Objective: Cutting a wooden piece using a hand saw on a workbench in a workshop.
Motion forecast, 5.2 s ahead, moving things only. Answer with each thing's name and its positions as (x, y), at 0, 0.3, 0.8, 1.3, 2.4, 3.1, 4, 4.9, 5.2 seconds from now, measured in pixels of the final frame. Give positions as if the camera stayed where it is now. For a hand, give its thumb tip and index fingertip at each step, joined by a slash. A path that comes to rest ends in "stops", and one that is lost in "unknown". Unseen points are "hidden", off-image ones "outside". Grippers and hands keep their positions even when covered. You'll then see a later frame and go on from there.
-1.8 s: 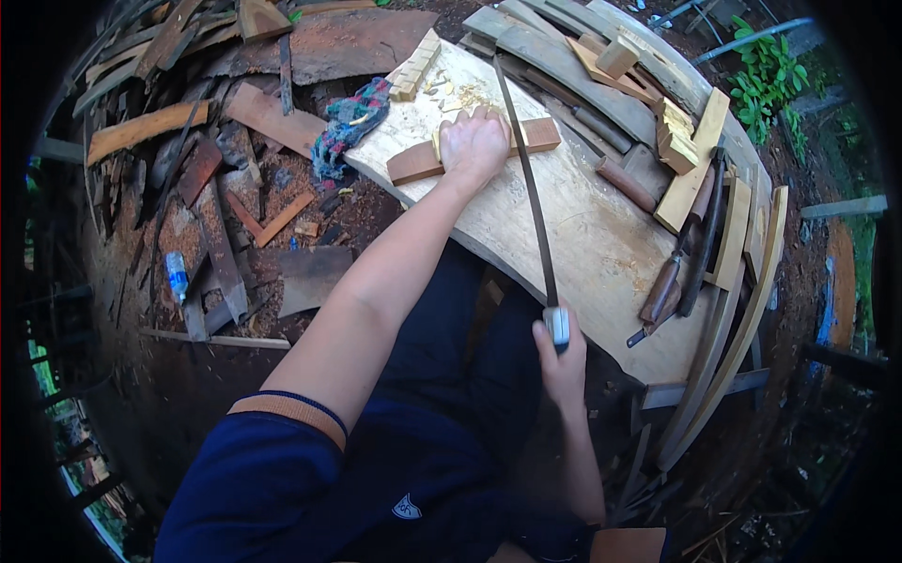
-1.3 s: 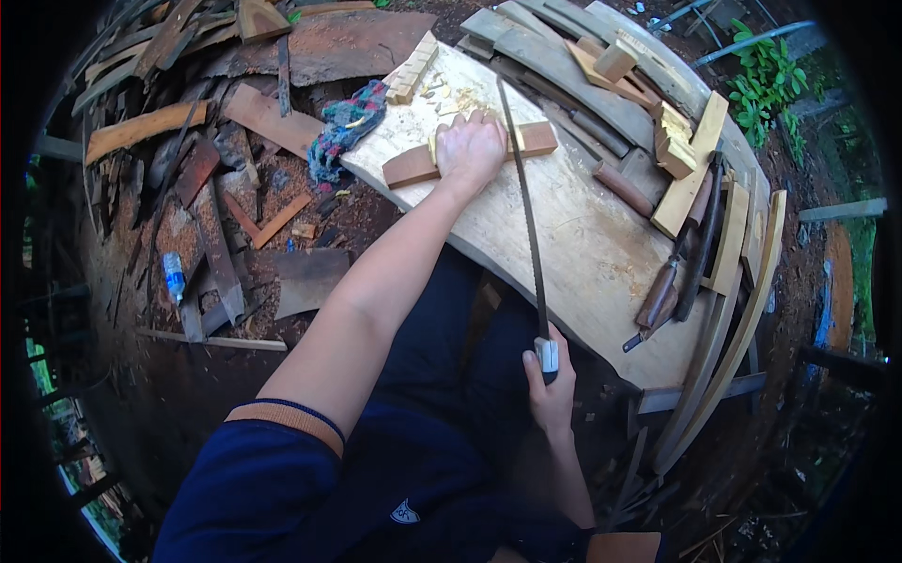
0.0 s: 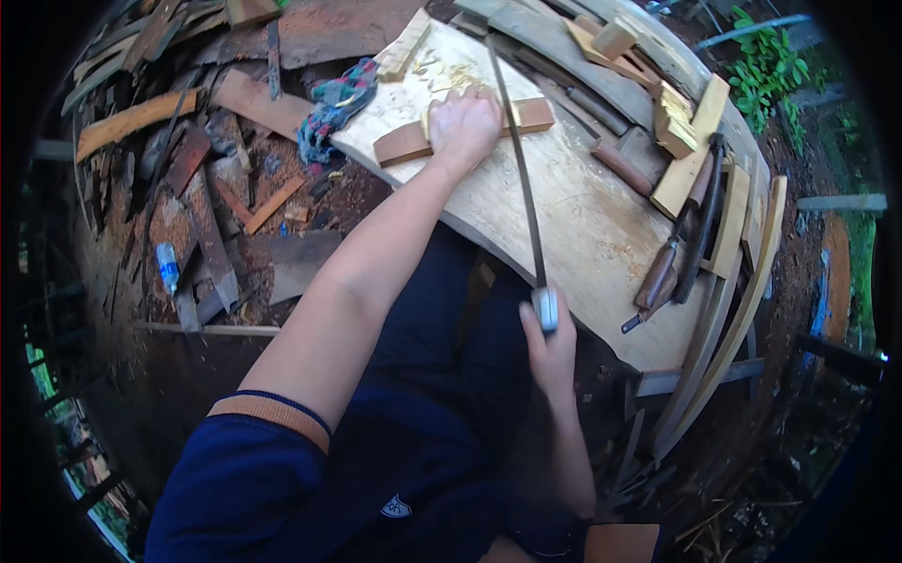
hand saw with silver and black handle: (528, 197) (531, 141) (544, 218) (529, 135) (530, 161) (535, 203) (541, 226) (543, 222) (531, 142)
small pale yellow wood piece: (465, 117) (480, 118) (474, 115) (477, 117) (476, 119) (467, 115) (478, 115) (486, 117) (488, 115)
right hand: (525, 303)/(541, 272) (525, 248)/(537, 228) (536, 325)/(552, 295) (525, 241)/(540, 216) (522, 269)/(538, 244) (531, 319)/(546, 290) (530, 341)/(549, 309) (529, 327)/(547, 295) (524, 260)/(540, 233)

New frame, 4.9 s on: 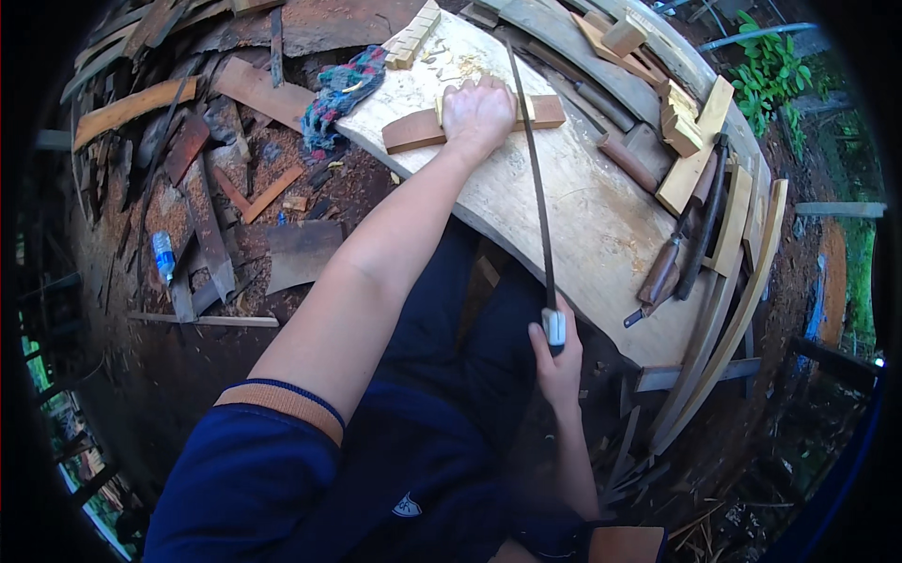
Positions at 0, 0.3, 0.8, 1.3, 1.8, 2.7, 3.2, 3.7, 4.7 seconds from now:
hand saw with silver and black handle: (543, 211) (531, 132) (543, 219) (530, 149) (533, 160) (532, 133) (532, 153) (532, 161) (529, 181)
right hand: (530, 315)/(548, 284) (525, 248)/(539, 222) (542, 329)/(556, 297) (528, 253)/(542, 225) (527, 262)/(543, 233) (527, 246)/(542, 222) (526, 260)/(542, 232) (525, 263)/(539, 236) (525, 282)/(542, 248)

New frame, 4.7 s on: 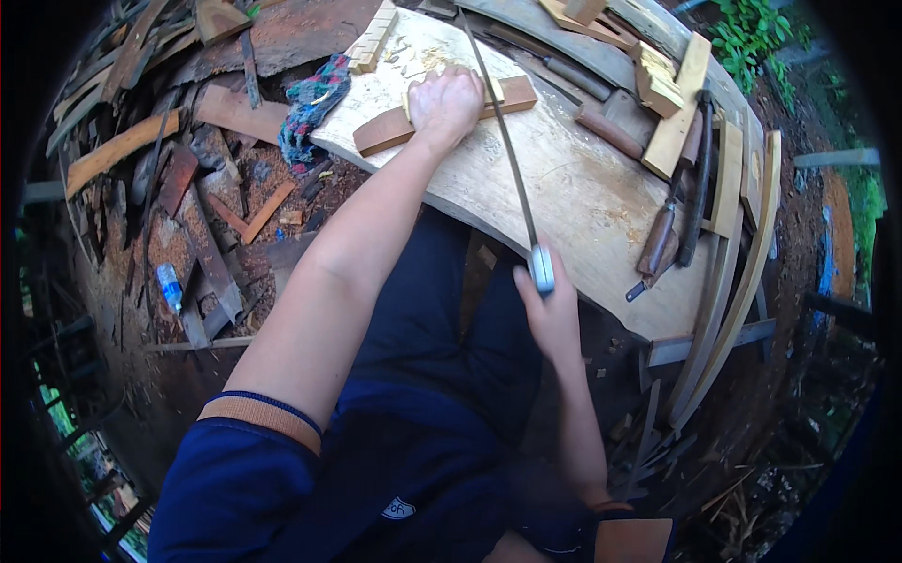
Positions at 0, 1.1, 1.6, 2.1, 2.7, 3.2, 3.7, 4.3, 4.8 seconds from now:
hand saw with silver and black handle: (514, 166) (521, 150) (469, 142) (480, 146) (480, 149) (481, 158) (470, 132) (478, 116) (490, 150)
long reddish-brown wooden block: (444, 113) (459, 118) (421, 125) (423, 127) (425, 123) (422, 128) (421, 109) (424, 116) (425, 116)
small pale yellow wood piece: (454, 97) (470, 106) (429, 108) (431, 110) (433, 112) (434, 115) (430, 97) (433, 102) (439, 106)
left hand: (483, 73)/(469, 87) (491, 85)/(476, 93) (443, 86)/(434, 96) (447, 84)/(436, 94) (454, 91)/(441, 101) (450, 132)/(442, 91) (450, 119)/(444, 82) (449, 78)/(437, 94) (455, 84)/(442, 98)
right hand: (521, 269)/(535, 233) (518, 253)/(533, 215) (481, 242)/(497, 199) (488, 245)/(502, 204) (492, 248)/(506, 206) (493, 251)/(506, 207) (484, 236)/(500, 194) (479, 223)/(493, 198) (493, 253)/(510, 216)

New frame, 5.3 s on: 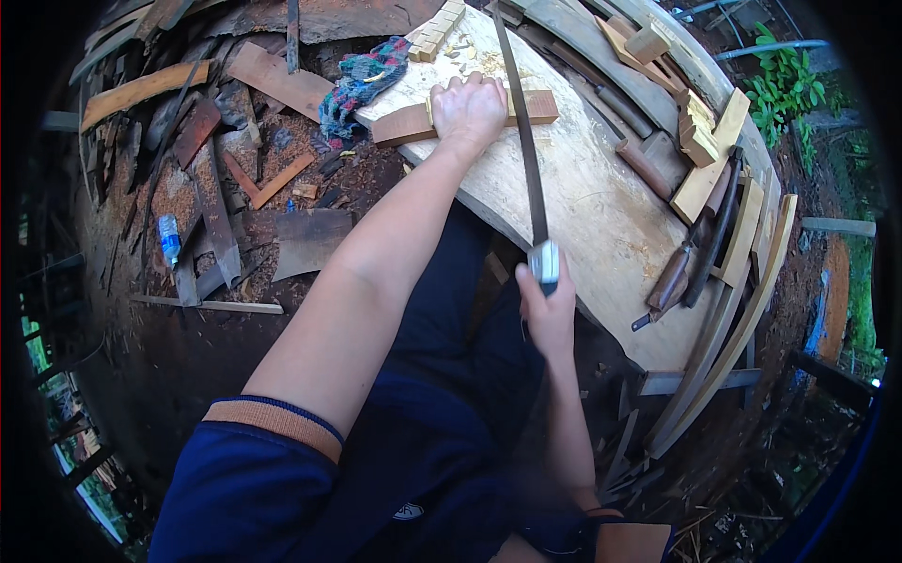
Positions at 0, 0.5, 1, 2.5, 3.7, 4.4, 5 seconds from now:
hand saw with silver and black handle: (530, 162) (526, 147) (529, 151) (533, 222) (534, 212) (526, 141) (522, 162)
right hand: (521, 272)/(538, 241) (521, 263)/(538, 233) (524, 270)/(540, 238) (536, 336)/(552, 298) (524, 326)/(540, 291) (519, 257)/(535, 227) (517, 277)/(532, 246)

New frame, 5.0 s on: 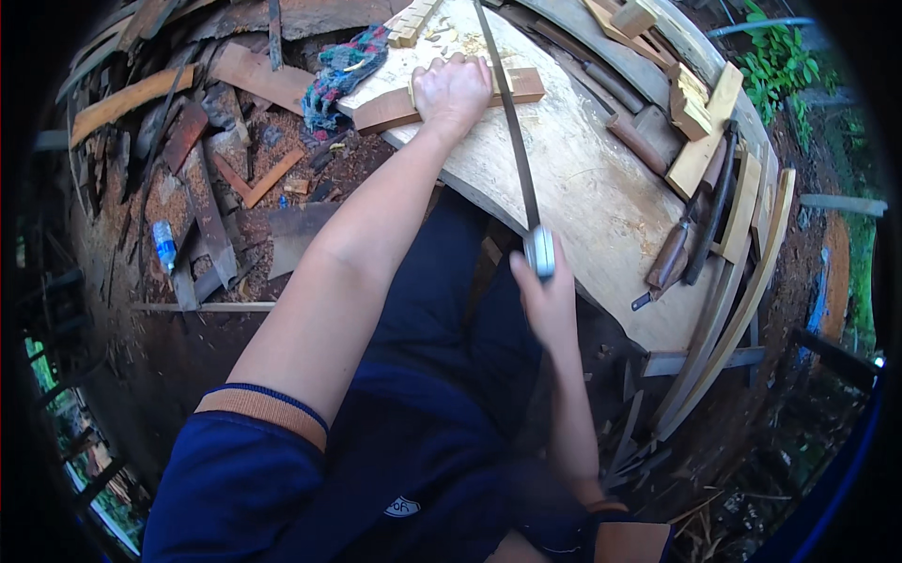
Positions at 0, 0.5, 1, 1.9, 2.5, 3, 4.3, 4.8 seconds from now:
hand saw with silver and black handle: (517, 144) (526, 158) (521, 150) (520, 114) (494, 92) (518, 115) (520, 116) (546, 159)
long reddish-brown wooden block: (448, 100) (453, 99) (450, 101) (458, 101) (435, 77) (458, 100) stops
small pale yellow wood piece: (461, 86) (464, 85) (464, 87) (472, 86) (449, 65) (475, 87) (464, 88) (475, 84)
left hand: (486, 61)/(468, 77) (486, 59)/(470, 75) (487, 61)/(473, 76) (495, 64)/(478, 75) (466, 84)/(463, 46) (502, 75)/(487, 80) (486, 62)/(473, 78) (495, 65)/(479, 76)
right hand: (516, 261)/(531, 229) (519, 275)/(538, 243) (517, 270)/(537, 237) (523, 217)/(537, 170) (500, 194)/(518, 148) (517, 218)/(534, 175) (520, 224)/(534, 196) (537, 272)/(558, 239)

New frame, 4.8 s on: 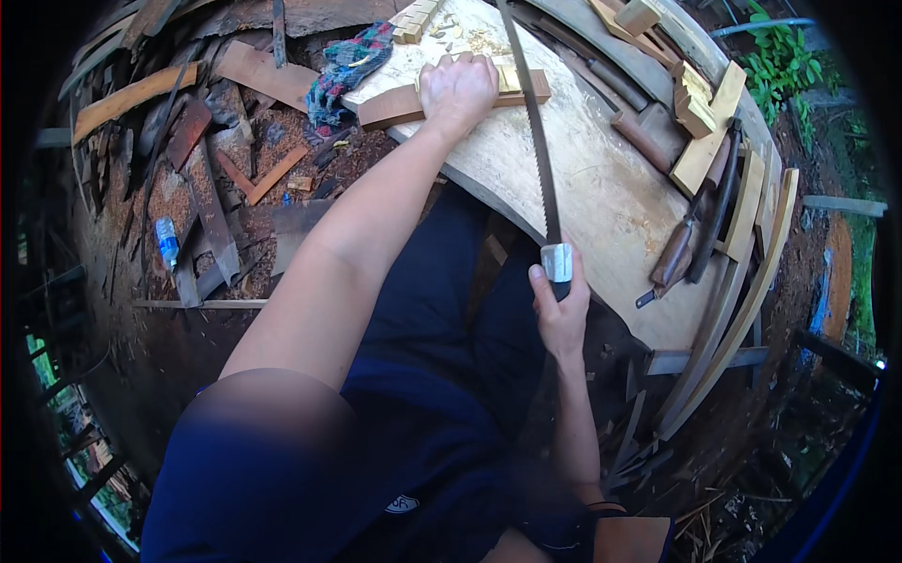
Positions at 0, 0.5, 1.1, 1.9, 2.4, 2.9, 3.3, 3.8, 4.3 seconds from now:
hand saw with silver and black handle: (541, 155) (528, 194) (532, 205) (522, 150) (508, 109) (532, 192) (517, 120) (521, 132) (517, 117)
right hand: (535, 267)/(555, 234) (526, 316)/(545, 276) (535, 325)/(549, 282) (525, 265)/(539, 226) (520, 212)/(537, 181) (536, 305)/(555, 278) (525, 222)/(544, 200) (529, 239)/(546, 216) (520, 218)/(540, 195)

